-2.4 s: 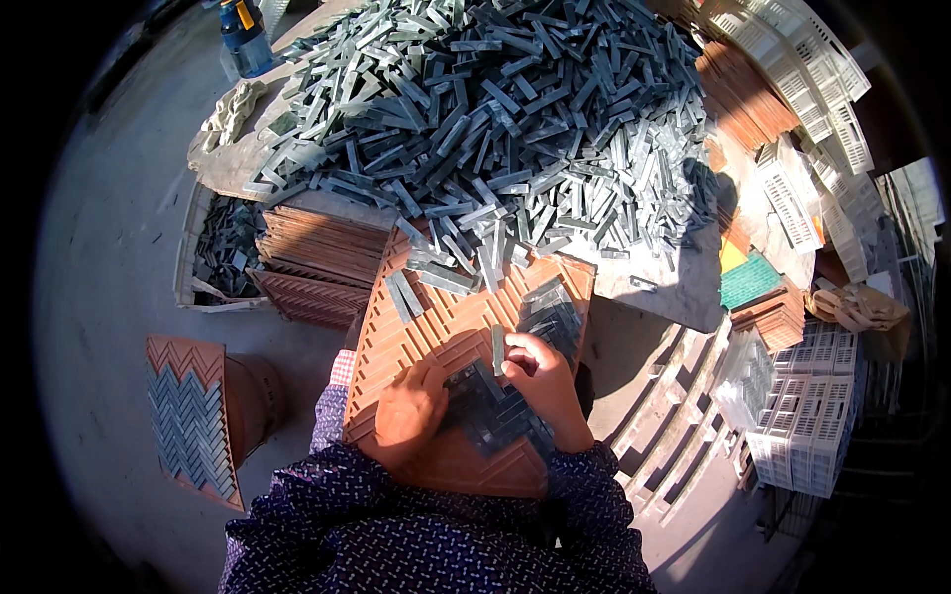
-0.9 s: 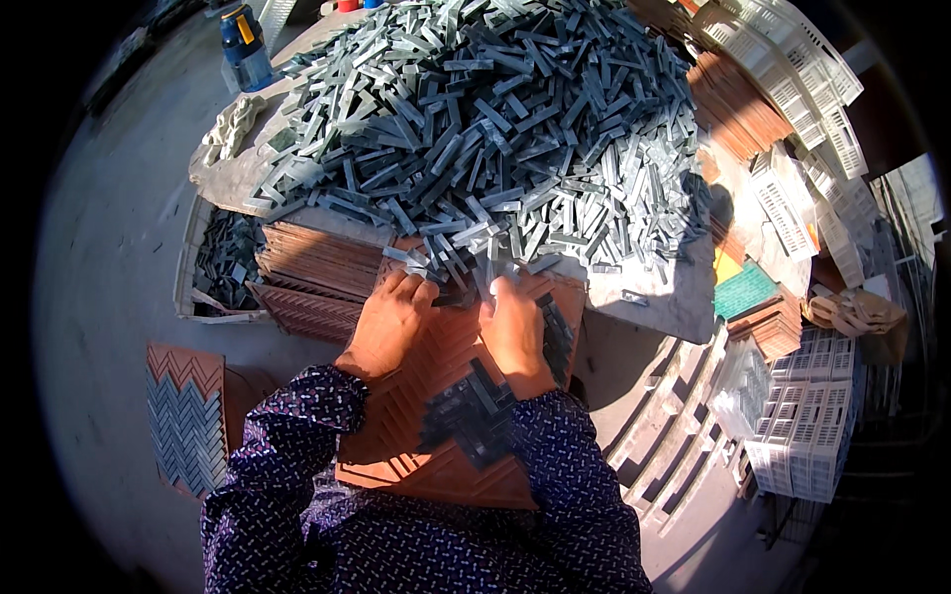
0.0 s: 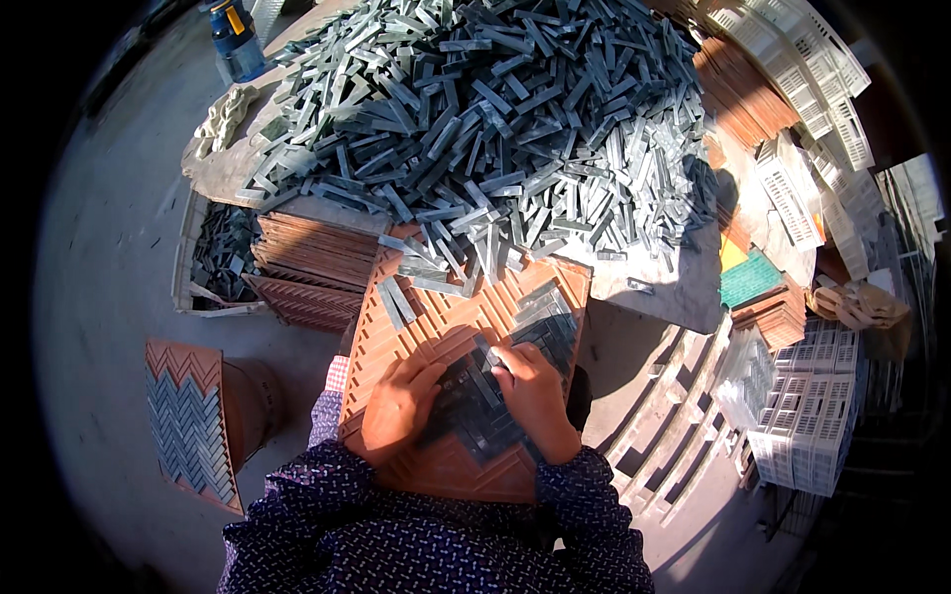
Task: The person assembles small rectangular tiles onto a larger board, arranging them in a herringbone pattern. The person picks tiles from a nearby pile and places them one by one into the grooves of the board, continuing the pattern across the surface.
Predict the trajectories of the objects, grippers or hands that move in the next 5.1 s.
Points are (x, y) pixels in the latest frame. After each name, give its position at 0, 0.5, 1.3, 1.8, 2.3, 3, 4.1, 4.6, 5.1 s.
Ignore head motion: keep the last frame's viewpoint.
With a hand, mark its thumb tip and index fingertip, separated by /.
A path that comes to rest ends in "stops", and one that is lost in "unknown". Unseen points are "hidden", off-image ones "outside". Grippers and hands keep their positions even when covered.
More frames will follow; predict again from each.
gray rectangular tile: (435, 285) (435, 285) (438, 275) (459, 350) (455, 351) hidden hidden hidden hidden
left hand: (435, 389)/(443, 368) (440, 380)/(449, 362) (436, 306)/(452, 289) (442, 358)/(448, 333) (435, 371)/(439, 351) (433, 374)/(437, 354) (427, 371)/(436, 355) (434, 369)/(445, 353) (417, 344)/(424, 321)
right hand: (496, 369)/(497, 349) (483, 331)/(486, 316) (508, 351)/(510, 335) (505, 359)/(509, 342) (498, 348)/(503, 335) (498, 344)/(503, 335) (464, 350)/(462, 348) (478, 302)/(479, 290) (479, 301)/(474, 290)

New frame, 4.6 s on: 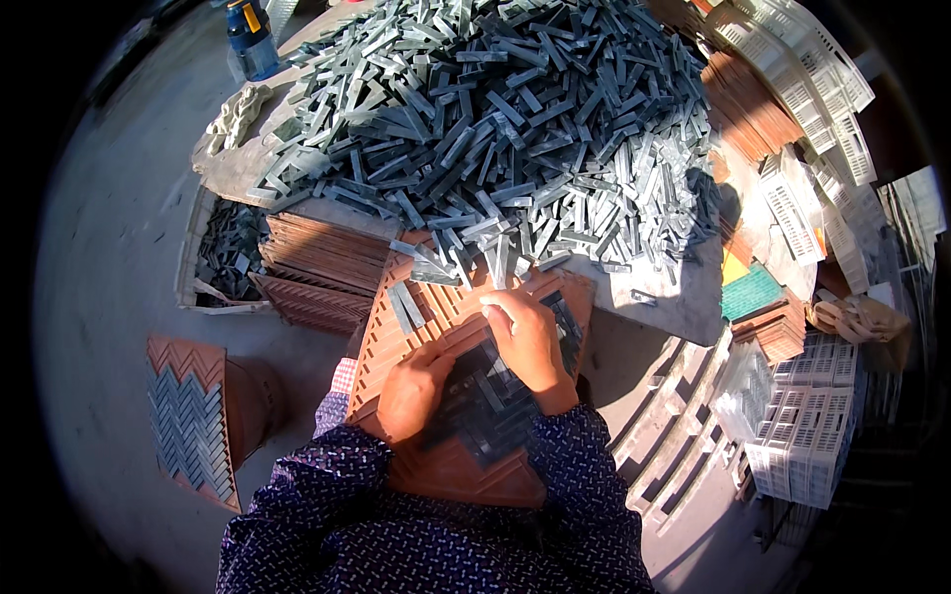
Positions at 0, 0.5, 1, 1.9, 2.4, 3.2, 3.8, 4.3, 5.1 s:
gray rectangular tile: hidden (466, 313) (463, 340) hidden hidden hidden hidden hidden hidden
gray rectangular tile: hidden hidden hidden hidden (514, 295) (503, 319) (506, 323) hidden hidden
left hand: (440, 374)/(451, 359) (424, 349)/(432, 326) (438, 362)/(442, 345) (453, 361)/(451, 344) (485, 390)/(488, 337) (431, 265)/(441, 243) (435, 321)/(436, 308) (419, 336)/(420, 328) (421, 288)/(425, 269)
right hand: (486, 310)/(487, 298) (486, 309)/(482, 298) (482, 334)/(479, 328) (494, 335)/(498, 318) (507, 296)/(517, 288) (510, 322)/(514, 315) (499, 312)/(504, 306) (505, 318)/(500, 306) (507, 287)/(508, 276)

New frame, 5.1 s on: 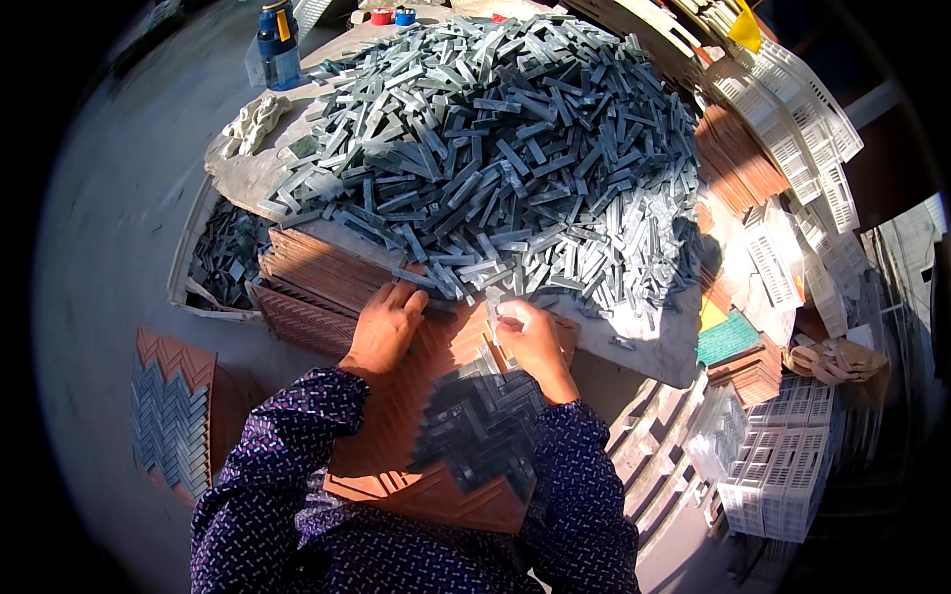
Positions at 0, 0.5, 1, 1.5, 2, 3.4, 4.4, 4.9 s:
gray rectangular tile: (493, 310) (492, 332) (494, 343) hidden hidden hidden hidden hidden
gray rectangular tile: (437, 307) (437, 307) (437, 362) (450, 358) hidden hidden hidden hidden
left hand: (414, 316)/(419, 299) (412, 318)/(418, 303) (420, 374)/(417, 356) (437, 372)/(434, 349) (443, 374)/(445, 361) (440, 359)/(445, 348) (448, 351)/(448, 338) (442, 344)/(443, 335)
right hand: (495, 322)/(496, 312) (498, 336)/(495, 307) (500, 342)/(490, 323) (483, 350)/(477, 329) (472, 331)/(474, 324) (483, 334)/(481, 324) (492, 342)/(488, 331) (505, 315)/(510, 301)

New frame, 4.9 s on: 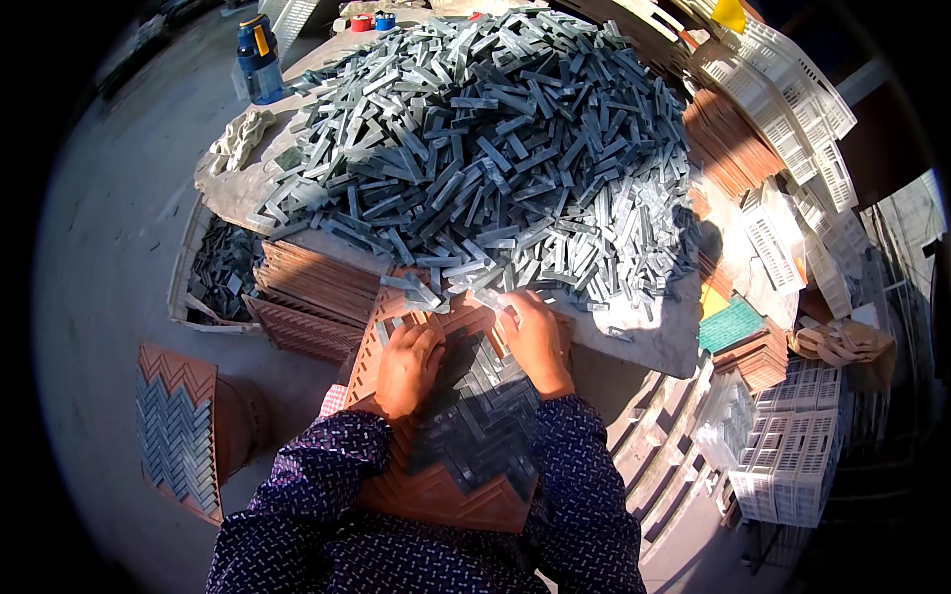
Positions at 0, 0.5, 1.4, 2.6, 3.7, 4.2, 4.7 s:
gray rectangular tile: (490, 301) (487, 297) (480, 319) hidden hidden hidden hidden
left hand: (437, 346)/(438, 337) (449, 341)/(453, 330) (447, 347)/(452, 332) (415, 309)/(425, 284) (447, 336)/(447, 322) (447, 334)/(453, 320) (403, 370)/(409, 354)
right hand: (500, 314)/(503, 299) (496, 310)/(503, 301) (492, 326)/(484, 310) (495, 319)/(490, 307) (533, 332)/(533, 325) (517, 301)/(520, 296) (511, 293)/(523, 281)

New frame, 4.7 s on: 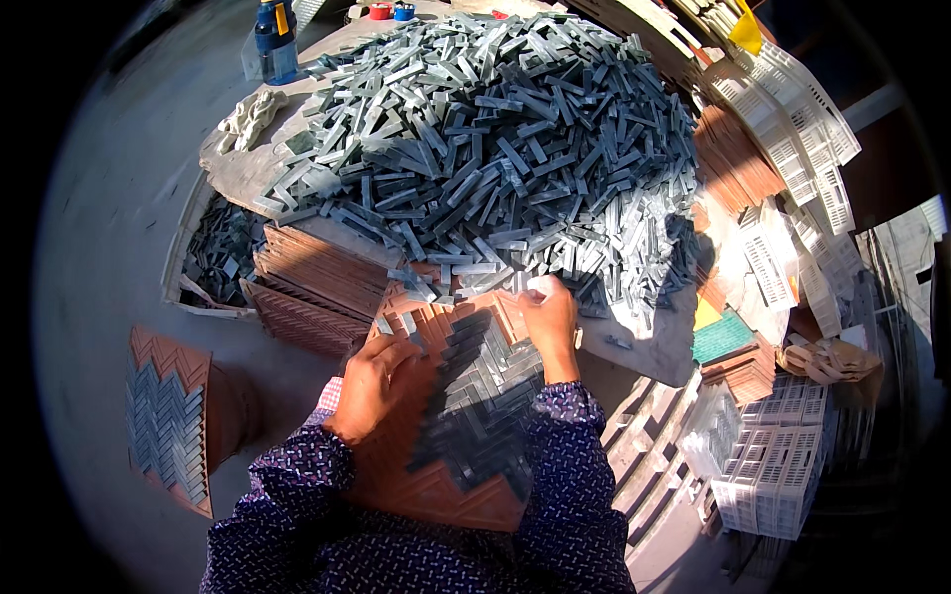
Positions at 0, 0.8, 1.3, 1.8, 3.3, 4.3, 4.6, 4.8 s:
gray rectangular tile: (532, 294) (506, 314) (401, 430) (387, 447) (389, 456) stops
gray rectangular tile: (383, 325) (383, 325) (383, 325) (383, 325) (365, 405) (369, 436) stops
gray rectangular tile: (412, 327) (412, 327) (412, 327) (412, 327) (407, 391) (399, 434) stops
left hand: (408, 366)/(415, 350) (385, 376)/(391, 365) (363, 410)/(367, 400) (357, 419)/(361, 410) (359, 419)/(359, 398) (354, 453)/(357, 434) stops
right hand: (516, 294)/(528, 284) (506, 327)/(509, 313) (409, 425)/(403, 405) (395, 439)/(386, 422) (419, 406)/(405, 361) (401, 433)/(396, 417) (417, 411)/(412, 400) (448, 395)/(443, 386)

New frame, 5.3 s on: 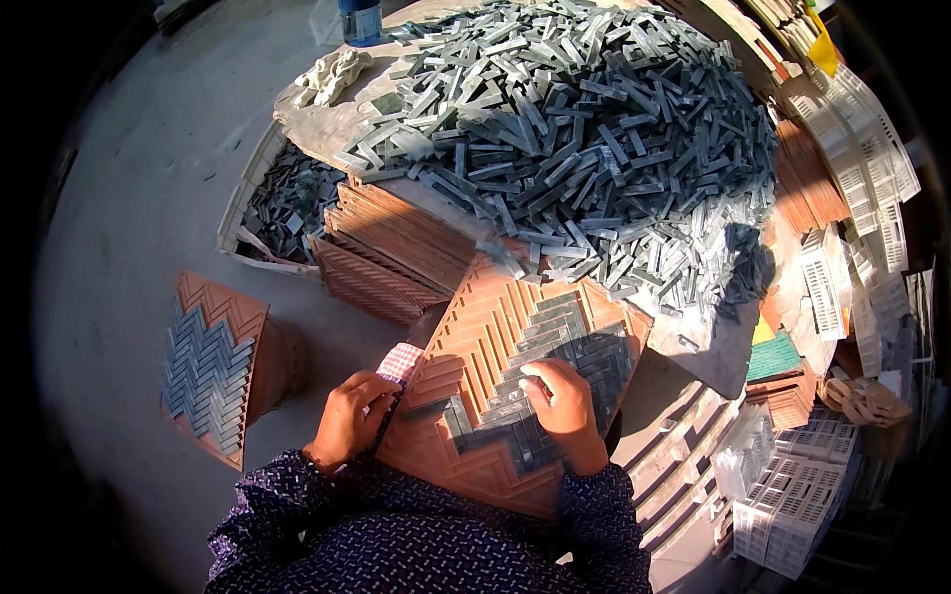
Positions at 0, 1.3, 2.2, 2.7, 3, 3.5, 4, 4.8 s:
gray rectangular tile: hidden (506, 275) (473, 390) (469, 395) (476, 395) hidden hidden hidden
gray rectangular tile: hidden (453, 359) (440, 381) (440, 394) (437, 397) stops
left hand: (388, 400)/(394, 387) (429, 370)/(434, 351) (419, 386)/(427, 369) (421, 399)/(424, 383) (422, 401)/(427, 384) (406, 398)/(418, 382) (367, 391)/(372, 382) (424, 404)/(415, 395)
right hand: (526, 382)/(528, 368) (520, 276)/(523, 267) (477, 386)/(473, 362) (471, 399)/(470, 379) (478, 395)/(477, 373) (466, 391)/(460, 374) (459, 397)/(453, 389) (501, 308)/(508, 286)

